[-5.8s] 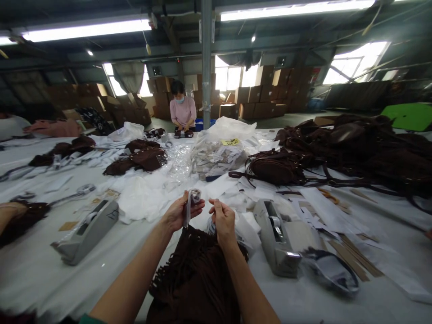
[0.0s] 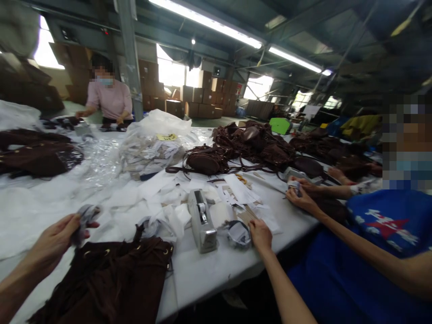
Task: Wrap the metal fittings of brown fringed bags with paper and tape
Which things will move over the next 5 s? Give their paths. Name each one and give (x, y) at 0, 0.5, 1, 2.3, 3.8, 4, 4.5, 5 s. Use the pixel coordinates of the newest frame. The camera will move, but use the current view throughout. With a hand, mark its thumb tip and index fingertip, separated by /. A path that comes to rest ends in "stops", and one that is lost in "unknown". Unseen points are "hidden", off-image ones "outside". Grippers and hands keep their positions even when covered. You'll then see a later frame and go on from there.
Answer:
brown fringed bag: (111, 286) (113, 283) (111, 290) (102, 296) (79, 313) (82, 313) (75, 319) (77, 323)
brown cardboard strip: hidden hidden (232, 200) (101, 225) (88, 228) (89, 230) (79, 230) (91, 236)
left hand: (93, 210)/(99, 213) (89, 207)/(100, 204) (86, 213)/(96, 211) (90, 225)/(91, 232) (89, 234)/(102, 228) (89, 234)/(99, 232) (81, 234)/(92, 236) (98, 236)/(98, 239)

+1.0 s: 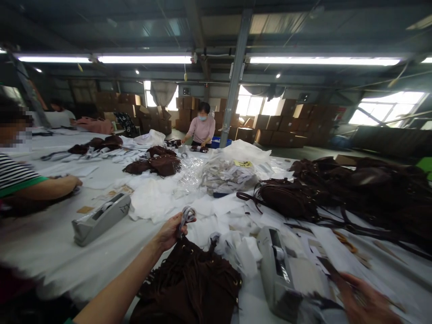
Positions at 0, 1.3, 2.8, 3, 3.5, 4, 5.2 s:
brown fringed bag: (189, 286) (187, 286) (175, 289) (175, 290) (173, 291) (172, 295) (173, 302)
brown cardboard strip: (329, 268) (193, 227) (188, 224) (187, 226) (184, 224) (187, 232) (189, 233)
left hand: (186, 212)/(190, 213) (189, 223)/(185, 228) (190, 230)/(193, 229) (189, 230)/(191, 231) (186, 227)/(187, 232) (191, 234)/(189, 237) (191, 229)/(189, 232)
right hand: (315, 268)/(317, 267) (195, 228)/(192, 232) (193, 234)/(192, 238) (193, 236)/(193, 239) (193, 241)/(190, 235) (194, 235)/(191, 235) (195, 237)/(190, 229)

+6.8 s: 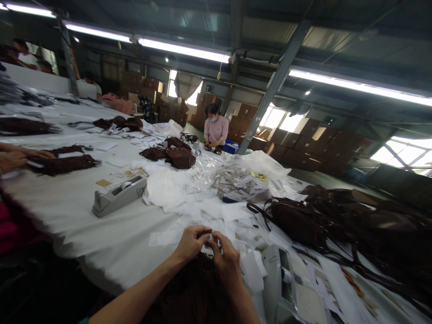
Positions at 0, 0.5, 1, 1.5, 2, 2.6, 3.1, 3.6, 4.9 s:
brown fringed bag: (196, 293) (199, 304) (199, 307) (204, 306) (200, 257) (198, 309) (198, 312) (199, 310) (199, 297)
clear tape piece: hidden hidden hidden hidden hidden (302, 312) outside outside (214, 241)
left hand: (210, 235)/(213, 233) (210, 239)/(214, 237) (210, 238)/(212, 237) (214, 241)/(212, 231) (225, 213)/(218, 203) (215, 242)/(207, 237) (215, 244)/(207, 237) (213, 236)/(203, 229) (217, 242)/(207, 234)
right hand: (214, 240)/(212, 233) (216, 241)/(212, 236) (217, 241)/(211, 235) (219, 244)/(211, 239) (228, 216)/(225, 210) (311, 303)/(304, 311) (308, 323)/outside outside (217, 239)/(220, 245)

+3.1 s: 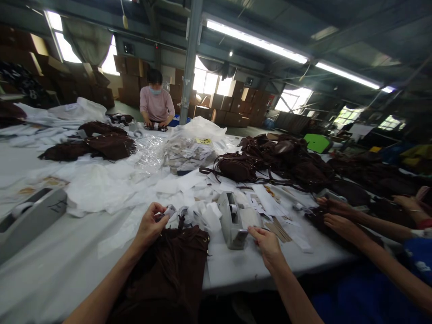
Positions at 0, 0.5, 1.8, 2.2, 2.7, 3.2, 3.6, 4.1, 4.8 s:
brown fringed bag: (169, 274) (168, 273) (166, 264) (162, 263) (164, 269) (166, 260) (161, 265) (153, 260) (157, 266)
clear tape piece: (246, 230) (244, 240) (170, 212) (163, 206) hidden hidden hidden hidden hidden
left hand: (171, 214)/(162, 213) (166, 209)/(156, 208) (170, 212)/(160, 211) (160, 207)/(152, 201) (164, 203)/(158, 197) (151, 188)/(146, 184) (157, 229)/(159, 210) (185, 243)/(186, 228) (171, 221)/(168, 232)
right hand: (247, 228)/(246, 232) (246, 243)/(246, 248) (171, 210)/(178, 212) (165, 208)/(171, 208) (164, 200)/(160, 199) (180, 198)/(180, 199) (167, 212)/(172, 208) (169, 216)/(174, 217) (168, 239)/(165, 237)

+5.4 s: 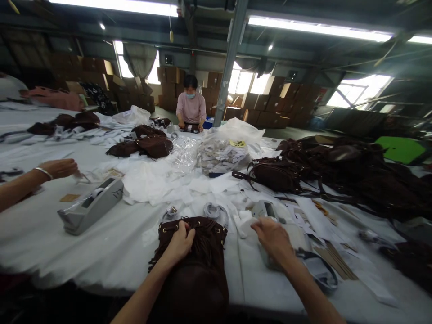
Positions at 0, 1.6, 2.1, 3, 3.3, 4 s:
brown fringed bag: (192, 265) (189, 279) (191, 277) (184, 276) (184, 279) (183, 281)
white wrapping paper piece: (248, 225) (196, 245) (195, 242) (188, 237) (186, 236) (184, 241)
left hand: (198, 228)/(192, 230) (198, 229)/(198, 237) (193, 233)/(193, 236) (192, 231)/(193, 233) (187, 232)/(189, 232) (186, 237)/(187, 239)

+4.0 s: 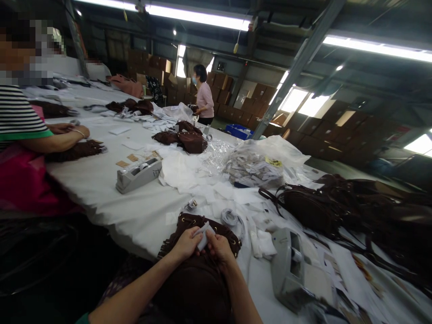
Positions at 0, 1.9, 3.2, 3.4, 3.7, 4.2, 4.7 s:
brown fringed bag: (196, 270) (199, 280) (199, 279) (198, 277) (198, 278) (198, 280) (202, 279)
white wrapping paper piece: (204, 235) (210, 247) stops
clear tape piece: hidden hidden hidden (308, 287) (305, 287) (294, 297) (281, 308)
left hand: (208, 232)/(206, 235) (216, 237)/(207, 246) (211, 250)/(208, 254) (210, 251)/(209, 253) (211, 251)/(209, 253) (212, 253)/(208, 256) (210, 250)/(207, 256)
right hand: (207, 228)/(210, 243) (217, 234)/(213, 248) unknown

